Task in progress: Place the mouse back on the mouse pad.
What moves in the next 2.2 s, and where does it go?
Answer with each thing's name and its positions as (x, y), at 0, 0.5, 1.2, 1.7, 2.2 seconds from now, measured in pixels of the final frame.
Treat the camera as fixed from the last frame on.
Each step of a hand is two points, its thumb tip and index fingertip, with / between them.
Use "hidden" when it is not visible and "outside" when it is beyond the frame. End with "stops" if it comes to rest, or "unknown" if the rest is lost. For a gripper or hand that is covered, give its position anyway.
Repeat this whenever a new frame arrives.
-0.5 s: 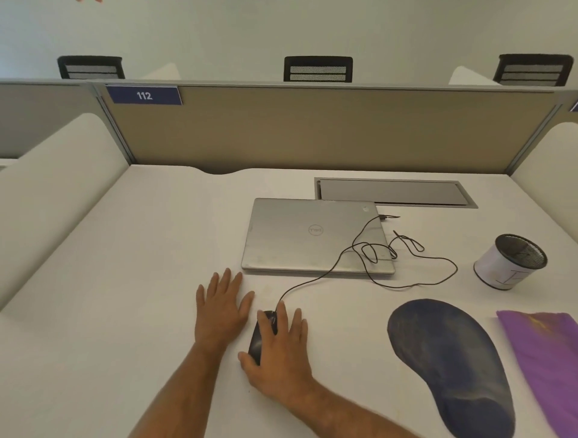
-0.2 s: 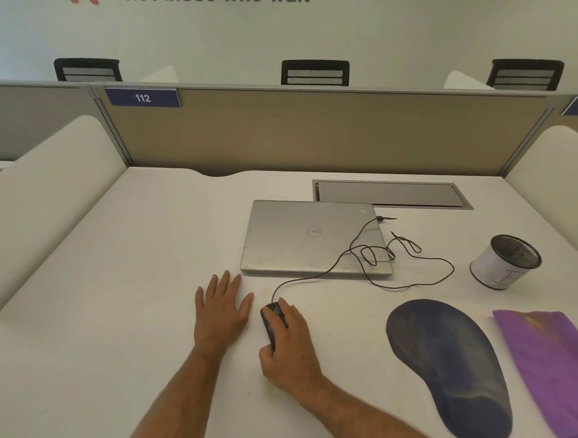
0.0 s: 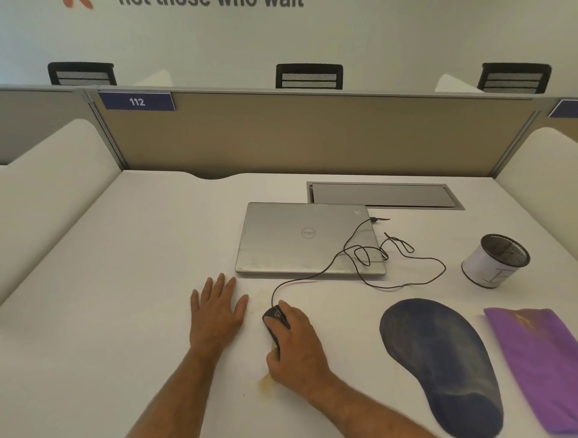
black wired mouse: (278, 327) (289, 319) (420, 310) (430, 321) (430, 322)
left hand: (243, 296)/(231, 279) (252, 294)/(236, 275) (355, 311)/(331, 281) (356, 315)/(336, 282) (355, 315)/(336, 282)
right hand: (274, 353)/(268, 319) (284, 332)/(279, 303) (408, 322)/(411, 295) (419, 332)/(425, 306) (416, 326)/(430, 304)

